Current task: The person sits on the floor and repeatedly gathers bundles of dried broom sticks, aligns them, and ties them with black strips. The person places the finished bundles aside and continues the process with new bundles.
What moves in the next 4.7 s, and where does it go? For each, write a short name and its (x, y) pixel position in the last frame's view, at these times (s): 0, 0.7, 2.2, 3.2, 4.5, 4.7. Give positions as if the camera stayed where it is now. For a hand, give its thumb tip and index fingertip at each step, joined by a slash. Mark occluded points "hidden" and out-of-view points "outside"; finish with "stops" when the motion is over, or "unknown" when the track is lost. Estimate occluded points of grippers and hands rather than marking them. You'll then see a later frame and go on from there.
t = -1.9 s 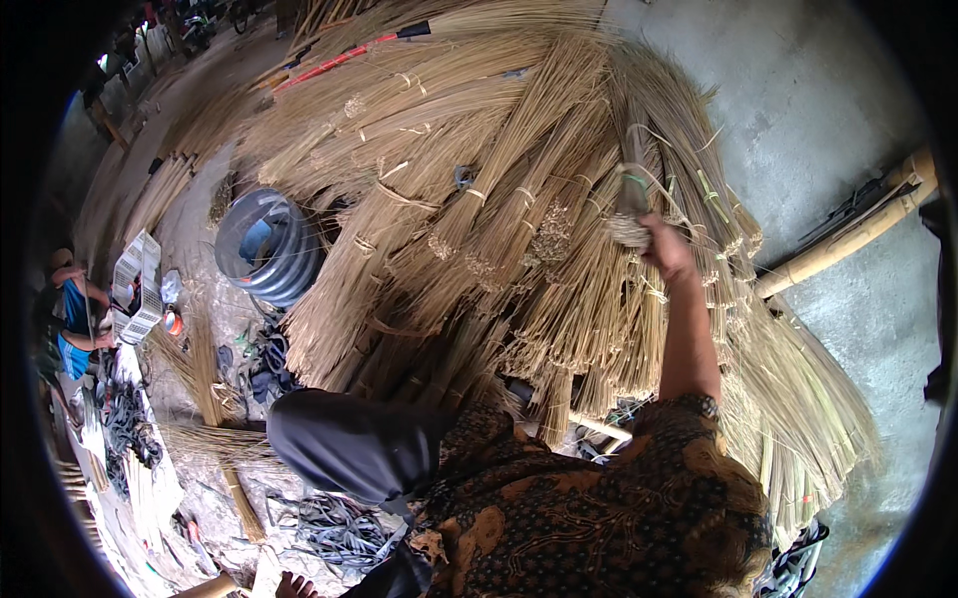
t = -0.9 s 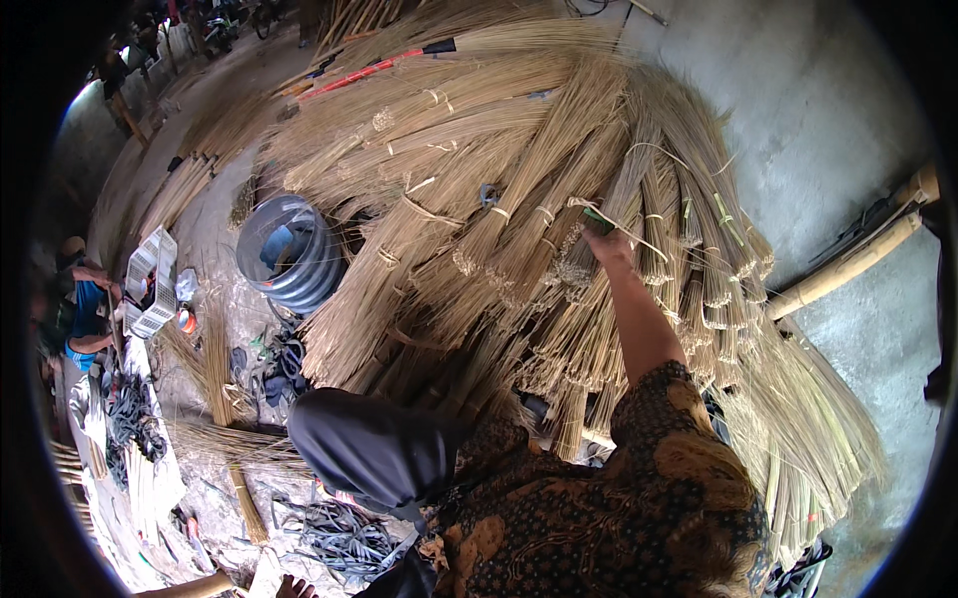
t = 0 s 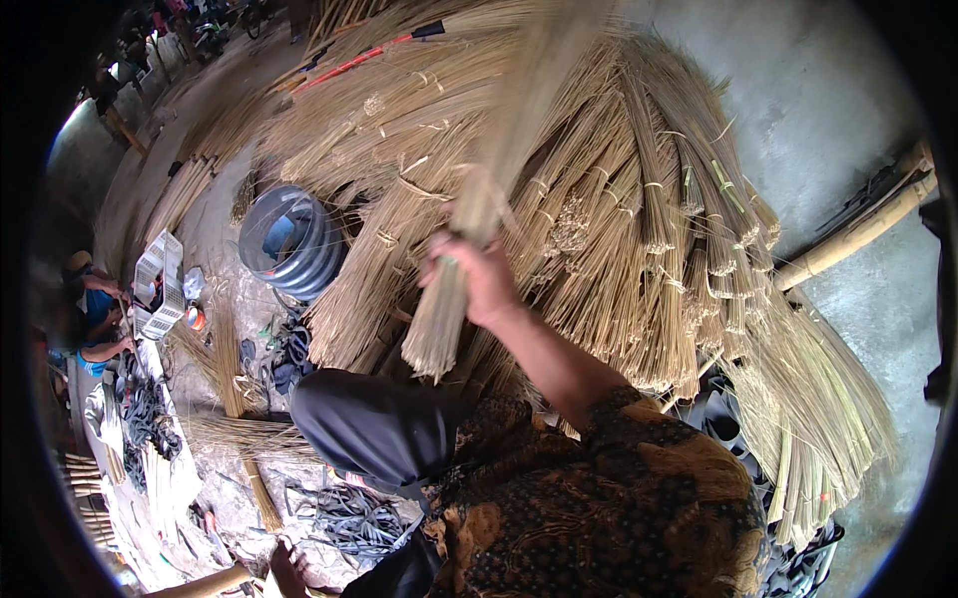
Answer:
bundle of dried broom sticks: (491, 187) (179, 471) (238, 281) (273, 559) hidden outside
pale twine tie with green band: (482, 202) (313, 484) (259, 447) (216, 457) (319, 578) hidden
left hand: (275, 541)/(278, 537) (135, 437)/(132, 415) (299, 467)/(245, 477) outside outside outside
right hand: (437, 245)/(438, 211) (317, 510)/(295, 467) (221, 431)/(222, 415) (197, 431)/(198, 439) (320, 589)/(325, 583) (315, 530)/(322, 529)

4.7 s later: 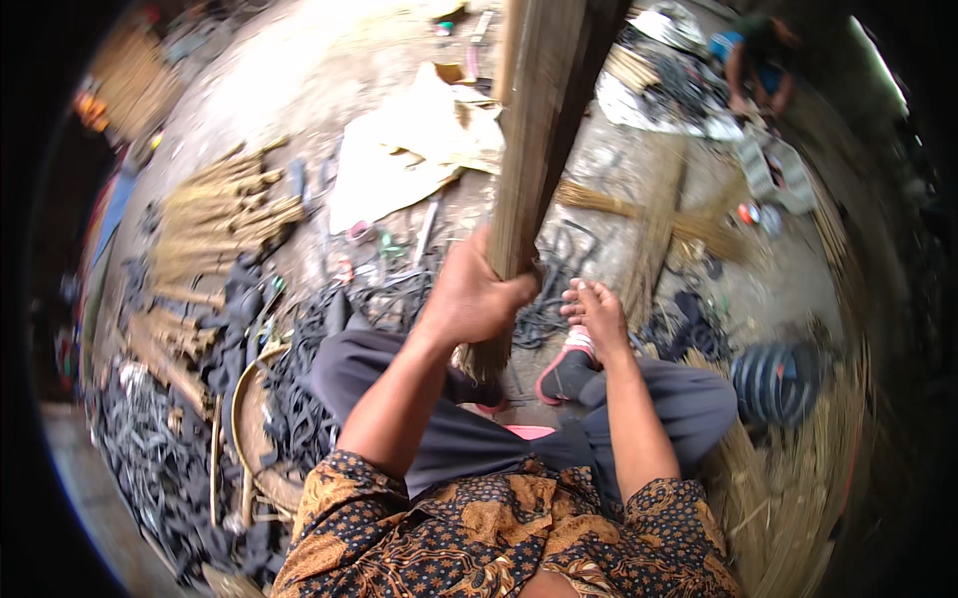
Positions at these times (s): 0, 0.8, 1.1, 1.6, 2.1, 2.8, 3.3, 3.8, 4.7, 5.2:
bundle of dried broom sticks: (527, 149) (570, 283) (570, 284) (570, 285) (570, 287) (557, 289) (554, 285) (558, 243) (395, 175) (616, 206)
thinner bundle of dried broom sticks: hidden hidden hidden hidden hidden hidden (583, 288) (753, 229) (684, 270) (691, 264)
left hand: (532, 276)/(522, 262) (568, 351)/(568, 347) (568, 343)/(567, 344) (559, 344)/(561, 345) (558, 344)/(559, 349) (556, 344)/(556, 351) (557, 339)/(547, 351) (554, 323)/(542, 333) (433, 209)/(441, 221) (603, 321)/(583, 318)
right hand: (579, 283)/(570, 283) (557, 330)/(553, 338) (564, 330)/(557, 330) (562, 333)/(557, 333) (564, 335)/(559, 335) (563, 334)/(557, 337) (566, 334)/(565, 339) (734, 257)/(736, 260) (665, 370)/(680, 374) (736, 248)/(704, 163)

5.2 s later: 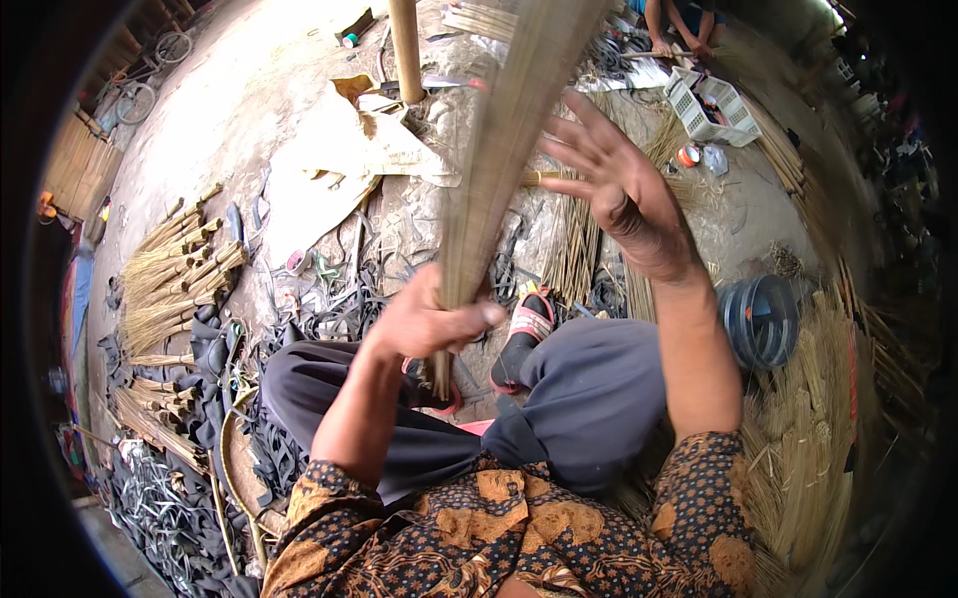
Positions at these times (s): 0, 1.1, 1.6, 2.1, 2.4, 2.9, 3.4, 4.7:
bundle of dried broom sticks: (486, 187) (439, 105) (560, 116) (548, 164) (488, 153) (456, 152) (512, 156) (564, 201)
black rubber strip: hidden hidden hidden hidden hidden (487, 295) (445, 247) (473, 263)
left hand: (496, 313)/(477, 314) (450, 197)/(443, 194) (503, 262)/(488, 245) (464, 260)/(444, 253) (429, 236)/(407, 234) (406, 228)/(386, 226) (424, 235)/(404, 218) (467, 285)/(458, 279)
right hand: (611, 202)/(582, 112) (402, 102)/(402, 116) (484, 175)/(480, 172) (507, 201)/(486, 201) (505, 291)/(505, 299) (482, 312)/(485, 313) (450, 245)/(437, 258) (478, 263)/(488, 258)

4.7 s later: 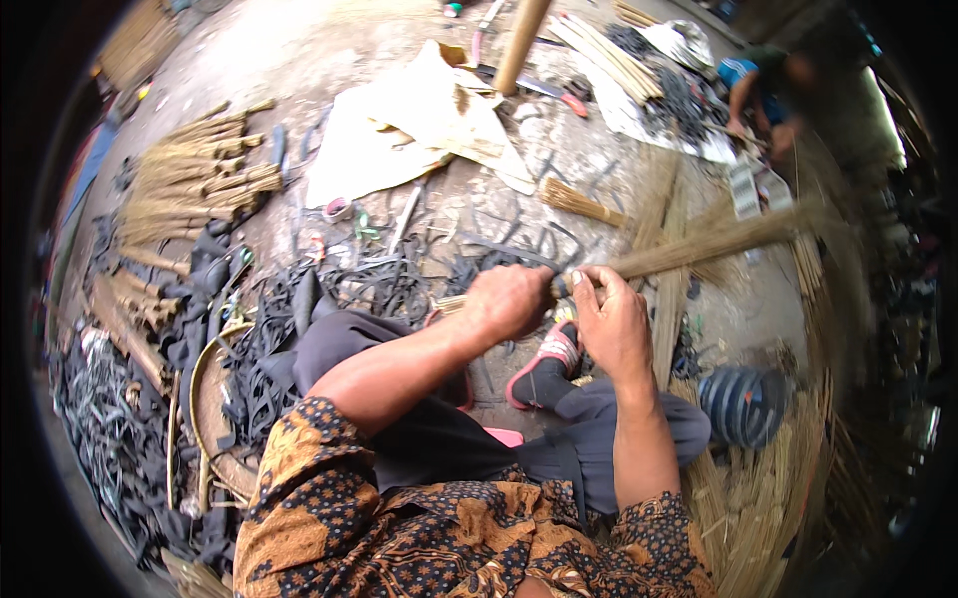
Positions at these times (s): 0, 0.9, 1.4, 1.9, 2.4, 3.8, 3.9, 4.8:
bundle of dried broom sticks: (659, 257) (642, 212) (671, 252) (639, 244) (667, 215) (650, 180) (652, 177) (601, 149)
black rubber strip: (561, 283) (553, 281) (556, 283) (544, 290) (569, 288) (573, 265) (573, 261) (575, 254)
left hand: (545, 300)/(535, 291) (542, 301)/(534, 288) (555, 314)/(537, 291) (541, 300)/(521, 281) (576, 281)/(549, 298) (584, 270)/(568, 261) (583, 269)/(568, 258) (609, 247)/(592, 214)
right hand: (576, 287)/(580, 285) (586, 340)/(584, 349) (584, 292)/(578, 288) (559, 311)/(545, 321) (591, 356)/(584, 368) (578, 291)/(587, 297) (578, 289)/(587, 295) (534, 314)/(546, 289)

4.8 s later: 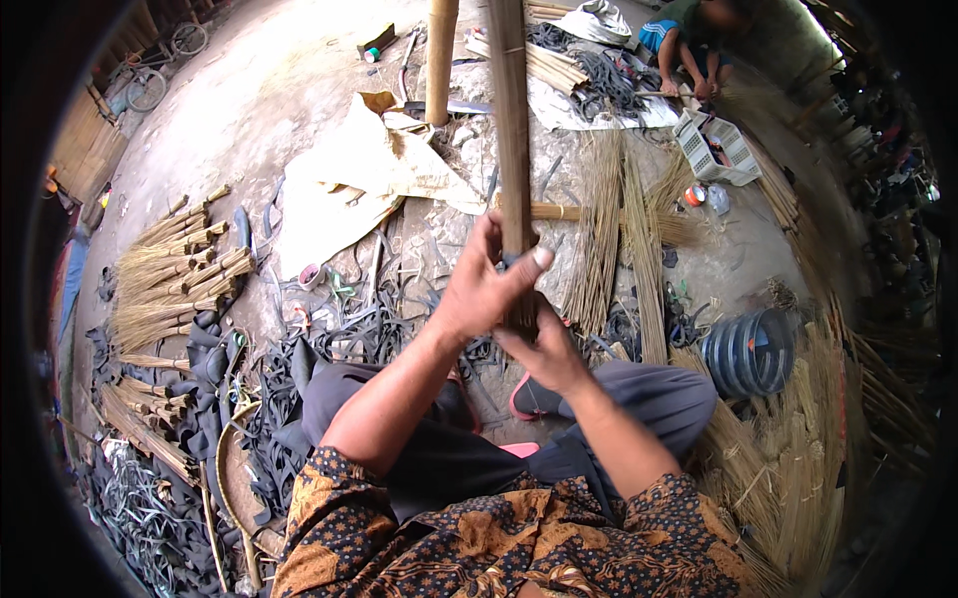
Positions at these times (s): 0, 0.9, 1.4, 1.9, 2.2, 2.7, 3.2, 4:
bundle of dried broom sticks: (513, 157) (398, 133) (426, 152) (316, 141) (123, 185) hidden hidden hidden
thinner bundle of dried broom sticks: (645, 254) (645, 254) (645, 254) (645, 254) (645, 254) (645, 254) (641, 263) (711, 275)
left hand: (542, 248)/(523, 220) (459, 169)/(444, 197) (467, 191)/(461, 204) (382, 186)/(377, 189) (178, 160)/(178, 179) (300, 287)/(303, 291) (285, 297)/(285, 305) (334, 245)/(333, 249)
right hand: (496, 329)/(504, 303) (482, 363)/(510, 280) (635, 298)/(643, 268) (635, 312)/(639, 282) (638, 306)/(642, 276) (681, 324)/(690, 330) (617, 348)/(658, 339) (692, 307)/(692, 312)

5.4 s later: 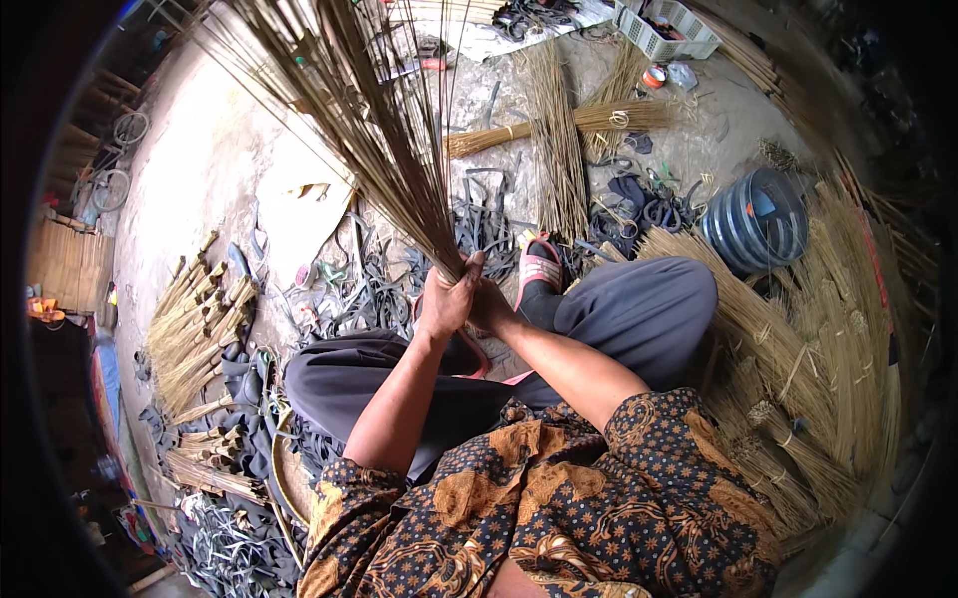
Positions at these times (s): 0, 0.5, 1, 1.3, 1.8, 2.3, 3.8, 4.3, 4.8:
thinner bundle of dried broom sticks: (382, 164) (462, 174) (501, 133) (502, 137) (428, 151) (426, 154) (431, 143) (454, 96) (515, 111)
small handful of loose broom sticks: hidden hidden hidden hidden (561, 141) (572, 165) (495, 197) (488, 104) hidden
left hand: (481, 258)/(476, 278) (478, 275)/(445, 234) (511, 287)/(501, 286) (512, 281)/(498, 270) (450, 246)/(435, 256) (461, 240)/(448, 256) (491, 246)/(477, 248) (487, 258)/(486, 226) (510, 264)/(497, 234)
right hand: (452, 298)/(450, 284) (463, 268)/(462, 266) (451, 198)/(438, 191) (460, 187)/(452, 200) (527, 184)/(532, 191) (574, 212)/(591, 206) (502, 268)/(500, 274) (468, 215)/(479, 170) (438, 207)/(441, 184)

